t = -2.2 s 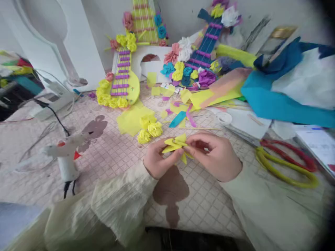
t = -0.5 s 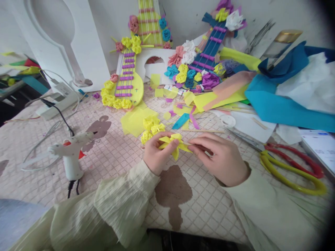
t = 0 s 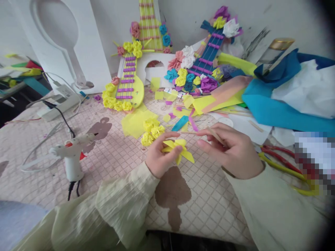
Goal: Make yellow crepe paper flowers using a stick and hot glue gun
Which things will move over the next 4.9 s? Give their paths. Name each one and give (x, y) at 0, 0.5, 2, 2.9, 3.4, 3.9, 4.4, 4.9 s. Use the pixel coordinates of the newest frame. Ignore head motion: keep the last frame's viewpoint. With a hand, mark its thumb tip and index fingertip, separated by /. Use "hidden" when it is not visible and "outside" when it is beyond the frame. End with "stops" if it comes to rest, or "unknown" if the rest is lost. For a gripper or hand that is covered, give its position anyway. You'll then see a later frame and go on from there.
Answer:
yellow crepe paper flower with pointed petals: (179, 148) (185, 157) (187, 159) (186, 152) (187, 156) (184, 154) (186, 157) (186, 158)
thin wooden stick: (216, 137) (203, 151) (202, 150) (206, 148) (204, 148) stops
left hand: (183, 146)/(179, 136) (190, 151)/(184, 150) (193, 162)/(187, 151) (189, 154)/(184, 145) (189, 151)/(186, 152) (183, 149)/(185, 149) stops
right hand: (198, 142)/(196, 135) (190, 150)/(190, 152) (188, 152)/(190, 156) (190, 151)/(191, 153) (192, 149)/(197, 156) (192, 150)/(186, 151) (192, 150)/(187, 150) (195, 149)/(183, 149)

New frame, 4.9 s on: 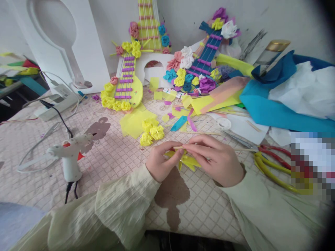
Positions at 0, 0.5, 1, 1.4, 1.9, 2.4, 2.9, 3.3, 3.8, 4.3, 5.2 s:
thin wooden stick: (200, 148) (200, 150) (201, 151) (200, 152) stops
left hand: (184, 151)/(185, 148) (183, 149)/(185, 148) (182, 150)/(184, 146) (181, 151)/(181, 149) (182, 155)/(183, 151) (187, 156)/(184, 145) (190, 158)/(185, 158) (190, 159)/(187, 158) (189, 162)/(189, 155) (180, 148)/(183, 152) (180, 149)/(181, 148)
right hand: (194, 149)/(182, 149) (188, 150)/(185, 149) (190, 149)/(185, 150) (189, 151)/(183, 153) (188, 152)/(185, 156) (190, 150)/(186, 153) (190, 148)/(187, 152) (188, 151)/(187, 153) (188, 156)/(190, 155) (188, 152)/(184, 150) (187, 152)/(185, 154)

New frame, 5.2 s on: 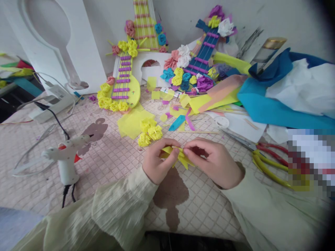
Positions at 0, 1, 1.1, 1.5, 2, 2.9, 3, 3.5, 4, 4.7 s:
yellow crepe paper flower with pointed petals: (180, 156) (181, 152) (180, 151) (181, 154) (182, 168) stops
thin wooden stick: (199, 154) (201, 148) (200, 147) (199, 149) (195, 157) stops
left hand: (178, 149)/(179, 148) (165, 141)/(168, 133) (155, 146)/(159, 141) (57, 188)/(0, 201) (181, 161)/(185, 158) (179, 162)/(181, 158) (179, 162)/(182, 158) (177, 161)/(180, 158) stops
right hand: (185, 152)/(183, 154) (188, 146)/(184, 148) (188, 145)/(185, 148) (187, 148)/(186, 149) (185, 157)/(181, 160) (185, 160)/(181, 163) (184, 160)/(180, 164) (184, 160)/(181, 164) (184, 160)/(182, 166) (183, 159)/(179, 163)

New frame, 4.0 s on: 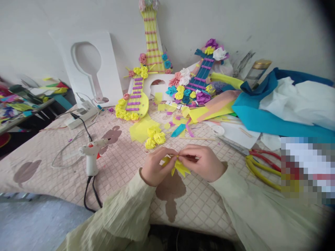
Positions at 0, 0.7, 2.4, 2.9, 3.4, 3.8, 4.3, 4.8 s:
white hot glue gun: (92, 151) (92, 151) (92, 151) (92, 151) (92, 153) (156, 194) (163, 190) (164, 191)
left hand: (175, 158)/(178, 156) (175, 158)/(178, 157) (152, 164)/(153, 153) (101, 158)/(94, 155) (102, 159)/(101, 158) (153, 197)/(154, 191) (160, 194)/(161, 190) (161, 193)/(159, 195)

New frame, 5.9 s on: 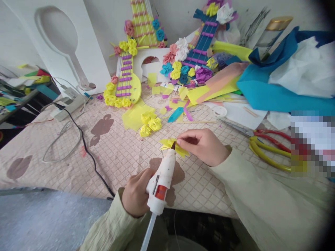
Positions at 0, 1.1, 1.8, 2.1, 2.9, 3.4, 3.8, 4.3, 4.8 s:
yellow crepe paper flower with pointed petals: (177, 148) (174, 147) (175, 146) (175, 145) (173, 139) (172, 139) (172, 139) (169, 136) (167, 135)
thin wooden stick: (190, 142) (191, 141) (192, 139) (192, 138) (193, 135) (191, 137) (192, 137) (191, 135) (187, 134)
white hot glue gun: (162, 180) hidden (84, 142) stops
right hand: (178, 142)/(176, 146) (179, 143)/(176, 145) (179, 140)/(178, 142) (179, 140)/(178, 142) (181, 137)/(180, 139) (179, 138)/(179, 139) (178, 140)/(181, 138) (181, 136)/(179, 134) (181, 137)/(179, 136)

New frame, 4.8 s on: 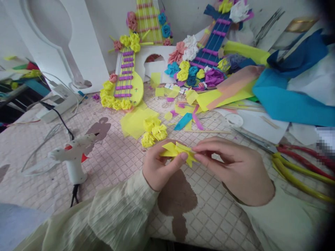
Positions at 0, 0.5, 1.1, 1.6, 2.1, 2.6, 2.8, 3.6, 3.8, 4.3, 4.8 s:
yellow crepe paper flower with pointed petals: (178, 151) (175, 149) (173, 148) (175, 147) (173, 147) (173, 147) (174, 146) (176, 146) (173, 143) (182, 147) (196, 144)
thin wooden stick: (206, 153) (205, 154) (201, 154) (205, 151) (203, 152) (203, 152) (204, 152) (206, 149) (207, 148) (208, 139) (217, 139)
left hand: (186, 156)/(186, 153) (182, 150)/(182, 151) (181, 150)/(182, 149) (181, 151)/(182, 147) (178, 149)/(181, 145) (179, 149)/(182, 145) (180, 149)/(182, 144) (179, 148)/(179, 144) (172, 144)/(174, 139) (183, 148)/(181, 137) (200, 143)/(199, 137)
right hand: (198, 155)/(195, 155) (201, 155)/(193, 155) (201, 156)/(190, 158) (203, 153)/(194, 155) (203, 155)/(193, 157) (203, 155)/(194, 159) (203, 154)/(194, 159) (206, 151)/(196, 154) (206, 149)/(195, 150) (201, 141)/(195, 137) (201, 143)/(196, 138)

